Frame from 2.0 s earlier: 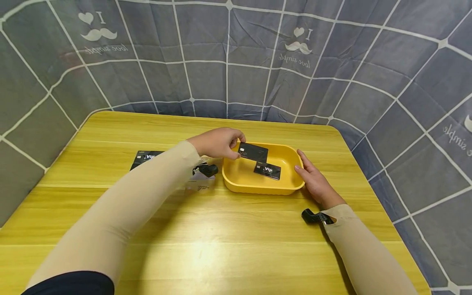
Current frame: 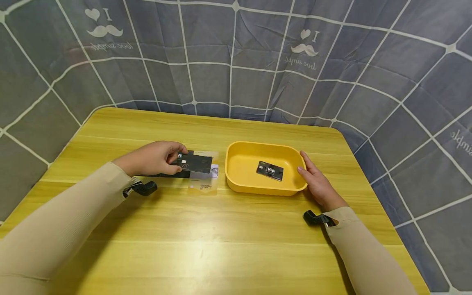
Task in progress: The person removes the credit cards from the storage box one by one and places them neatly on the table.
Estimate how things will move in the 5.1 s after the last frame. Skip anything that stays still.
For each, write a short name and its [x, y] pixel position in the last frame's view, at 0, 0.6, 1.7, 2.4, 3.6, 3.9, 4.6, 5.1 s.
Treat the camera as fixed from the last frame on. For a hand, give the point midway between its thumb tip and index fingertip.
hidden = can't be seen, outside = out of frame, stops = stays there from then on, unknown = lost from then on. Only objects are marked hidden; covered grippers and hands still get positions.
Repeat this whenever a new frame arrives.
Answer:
plain black chip card: [195, 163] [174, 176] [170, 185] [171, 186] [173, 182] stops
left hand: [179, 164] [160, 176] [157, 185] [158, 186] [164, 180] [186, 162] [241, 149] [259, 151]

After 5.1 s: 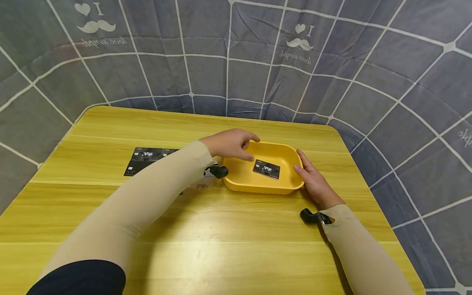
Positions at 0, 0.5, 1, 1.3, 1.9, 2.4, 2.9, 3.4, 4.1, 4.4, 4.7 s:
left hand: [255, 151] [261, 153] [263, 155] [263, 158] [260, 163] [258, 164] [258, 164] [260, 165] [256, 160] [256, 159] [256, 156]

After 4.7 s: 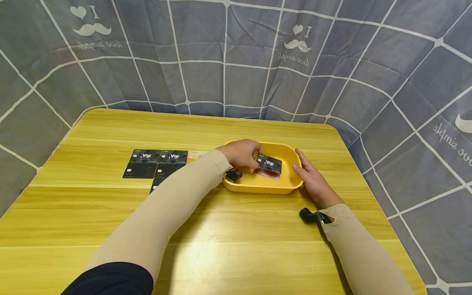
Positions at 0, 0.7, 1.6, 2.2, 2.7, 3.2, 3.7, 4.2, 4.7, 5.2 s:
black card with white Vip lettering: [269, 164] [273, 161] [248, 159] [239, 156] [219, 157] [187, 160] [145, 171] [127, 187] [130, 194] [132, 195]
left hand: [257, 162] [259, 158] [236, 155] [226, 152] [205, 153] [172, 158] [130, 169] [111, 186] [114, 194] [117, 195]

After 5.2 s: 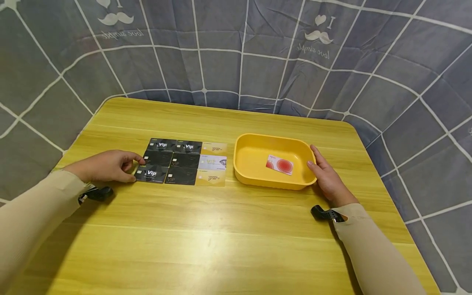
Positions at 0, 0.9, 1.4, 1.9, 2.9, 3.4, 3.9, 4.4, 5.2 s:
left hand: [137, 174] [138, 174] [140, 174] [141, 175] [175, 151] [220, 142] [249, 141] [263, 142] [274, 151]

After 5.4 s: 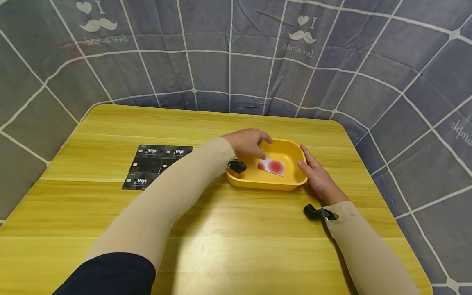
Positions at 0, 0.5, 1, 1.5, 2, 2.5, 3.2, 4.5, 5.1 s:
red and white card: [271, 166] [271, 166] [273, 163] [273, 162] [271, 160] [271, 160] [271, 160] [274, 145] [257, 128]
left hand: [266, 151] [265, 157] [262, 161] [261, 161] [259, 159] [259, 160] [260, 158] [262, 144] [245, 128]

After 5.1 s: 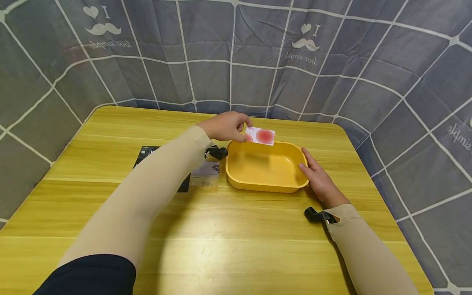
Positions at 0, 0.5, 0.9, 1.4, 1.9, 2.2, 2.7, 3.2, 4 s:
red and white card: [260, 136] [234, 124] [218, 128] [210, 137] [208, 142] stops
left hand: [247, 135] [222, 125] [205, 129] [199, 137] [197, 141] stops

